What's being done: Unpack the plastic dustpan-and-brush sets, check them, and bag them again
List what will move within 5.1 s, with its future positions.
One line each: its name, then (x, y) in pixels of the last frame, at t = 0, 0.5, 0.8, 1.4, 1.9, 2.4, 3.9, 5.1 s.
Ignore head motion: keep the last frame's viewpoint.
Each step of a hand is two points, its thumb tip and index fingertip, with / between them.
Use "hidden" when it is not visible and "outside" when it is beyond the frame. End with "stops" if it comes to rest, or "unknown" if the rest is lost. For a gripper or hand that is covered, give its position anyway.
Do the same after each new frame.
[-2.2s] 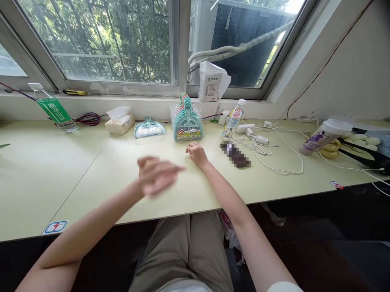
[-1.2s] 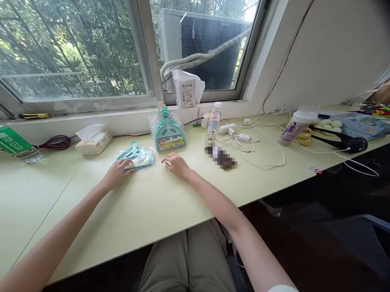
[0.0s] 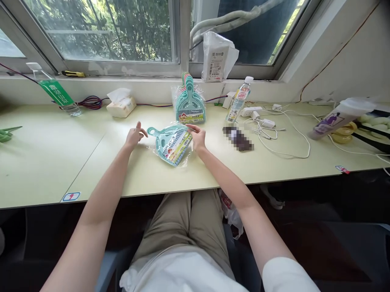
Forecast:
teal plastic dustpan: (172, 143) (177, 125) (167, 120) (176, 124) (176, 131) (177, 127) (177, 137) (172, 146)
small teal hand brush: (170, 141) (176, 122) (165, 119) (175, 123) (175, 131) (176, 126) (178, 141) (200, 141)
clear plastic bag: (172, 145) (178, 127) (169, 122) (173, 121) (145, 103) (139, 121) stops
colorful paper label card: (179, 148) (182, 134) (174, 127) (185, 132) (185, 135) (187, 132) (216, 137) (216, 137)
left hand: (142, 122)/(147, 133) (167, 125)/(166, 121) (158, 126)/(156, 121) (160, 120)/(164, 125) (127, 122)/(135, 122) (155, 118)/(143, 112) (173, 129)/(174, 122) (163, 135)/(162, 139)
right hand: (187, 129)/(186, 125) (199, 120)/(198, 118) (180, 130)/(180, 134) (188, 124)/(192, 127) (187, 126)/(190, 127) (192, 125)/(194, 125) (179, 130)/(181, 130) (198, 131)/(200, 131)

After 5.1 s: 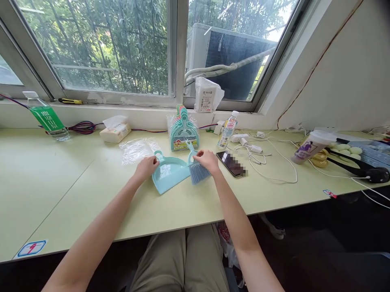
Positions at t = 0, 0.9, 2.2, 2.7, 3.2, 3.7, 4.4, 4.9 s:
teal plastic dustpan: (168, 174) (190, 175) (166, 155) (168, 156) (169, 153) (169, 151) (174, 155) (174, 162)
small teal hand brush: (196, 168) (191, 176) (168, 156) (169, 156) (169, 152) (168, 150) (173, 154) (173, 160)
clear plastic bag: (138, 150) (138, 150) (138, 150) (138, 150) (138, 150) (138, 150) (138, 150) (132, 156)
colorful paper label card: (212, 164) (212, 164) (195, 166) (194, 153) (175, 155) (174, 156) (178, 157) (177, 163)
left hand: (158, 162)/(157, 166) (168, 168)/(175, 169) (163, 156)/(160, 152) (164, 157)/(162, 153) (171, 157)/(167, 153) (170, 160)/(164, 150) (154, 153)/(155, 150) (149, 161)/(149, 161)
right hand: (194, 158)/(196, 158) (180, 169)/(182, 167) (199, 164)/(195, 161) (194, 152)/(196, 154) (172, 161)/(176, 154) (182, 154)/(195, 147) (181, 158)/(184, 155) (181, 163)/(182, 159)

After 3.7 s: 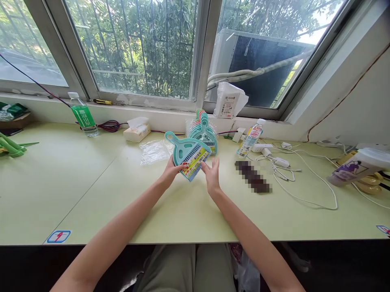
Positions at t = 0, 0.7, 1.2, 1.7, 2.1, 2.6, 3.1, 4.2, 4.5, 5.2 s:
teal plastic dustpan: (188, 156) (193, 160) (191, 167) (188, 164) (193, 157) (192, 156) (197, 154) (197, 155) (195, 153) (186, 160)
small teal hand brush: (187, 154) (191, 158) (190, 165) (187, 162) (192, 155) (191, 154) (196, 152) (196, 153) (194, 152) (185, 159)
clear plastic bag: (154, 152) (154, 152) (152, 157) (167, 146) (190, 145) (191, 148) (194, 149) (198, 148) (197, 150) (187, 161)
left hand: (189, 165)/(183, 154) (172, 156)/(173, 153) (166, 163)/(166, 163) (166, 153)/(168, 152) (180, 155)/(171, 145) (185, 158)/(186, 157) (192, 162)/(194, 159) (193, 168)/(191, 159) (192, 166)/(190, 158) (174, 152)/(187, 155)
right hand: (202, 161)/(215, 153) (199, 164)/(203, 161) (198, 169)/(200, 165) (196, 167)/(199, 163) (199, 163)/(203, 160) (199, 163)/(203, 160) (202, 162)/(206, 160) (210, 157)/(208, 160) (210, 155)/(207, 157) (197, 167)/(198, 161)

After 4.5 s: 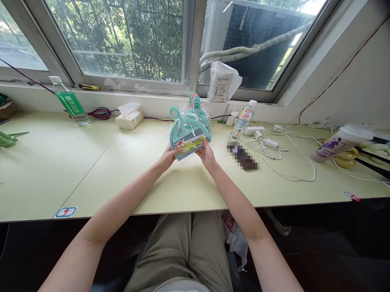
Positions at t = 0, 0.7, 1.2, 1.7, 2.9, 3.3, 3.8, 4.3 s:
teal plastic dustpan: (186, 136) (178, 143) (186, 138) (184, 138) (185, 142) (184, 143) (193, 136) (203, 131)
small teal hand brush: (185, 135) (177, 141) (186, 136) (183, 136) (185, 140) (184, 140) (193, 134) (203, 130)
clear plastic bag: (186, 131) (177, 141) (187, 136) (184, 139) (185, 145) (185, 147) (193, 136) (203, 131)
colorful paper label card: (190, 145) (183, 149) (190, 143) (187, 145) (188, 146) (187, 147) (192, 142) (201, 139)
left hand: (183, 148)/(182, 141) (165, 136)/(179, 138) (165, 135)/(184, 139) (179, 145)/(180, 143) (178, 150)/(180, 149) (180, 153)/(181, 149) (188, 161)/(179, 135) (188, 136)/(187, 135)
right hand: (201, 137)/(198, 139) (188, 148)/(189, 144) (194, 144)/(196, 140) (194, 142)/(193, 145) (202, 140)/(198, 136) (200, 144)/(196, 139) (204, 142)/(206, 137) (213, 141)/(216, 135)

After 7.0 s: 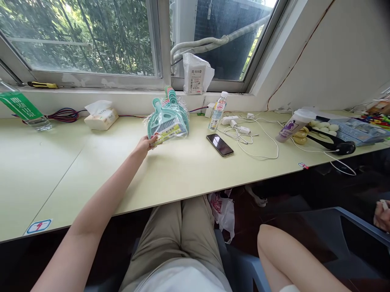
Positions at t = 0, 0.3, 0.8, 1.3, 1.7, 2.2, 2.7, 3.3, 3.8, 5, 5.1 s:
teal plastic dustpan: (166, 123) (143, 123) (139, 124) (135, 125) (149, 128) (157, 130) (162, 139) (158, 147) (164, 143) (166, 148) (166, 148)
small teal hand brush: (165, 122) (142, 122) (138, 123) (134, 124) (148, 127) (156, 128) (161, 137) (157, 146) (162, 142) (166, 149) (167, 148)
clear plastic bag: (166, 125) (143, 124) (138, 125) (133, 126) (147, 129) (156, 131) (161, 139) (150, 143) (129, 139) (114, 141) (114, 141)
colorful paper label card: (169, 132) (149, 129) (146, 130) (143, 132) (155, 137) (163, 140) (167, 144) (167, 149) (170, 145) (195, 144) (195, 144)
left hand: (160, 137)/(156, 138) (145, 137)/(143, 134) unknown

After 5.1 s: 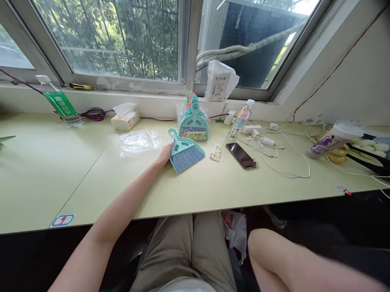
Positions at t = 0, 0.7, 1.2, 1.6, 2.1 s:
teal plastic dustpan: (185, 153) (185, 155) (183, 155) (184, 155) (173, 157)
small teal hand brush: (186, 154) (186, 156) (183, 156) (184, 157) (210, 153)
left hand: (176, 141)/(179, 147) (176, 142)/(180, 147) (176, 140)/(182, 144) (176, 141)/(181, 141) (164, 144)/(163, 150)

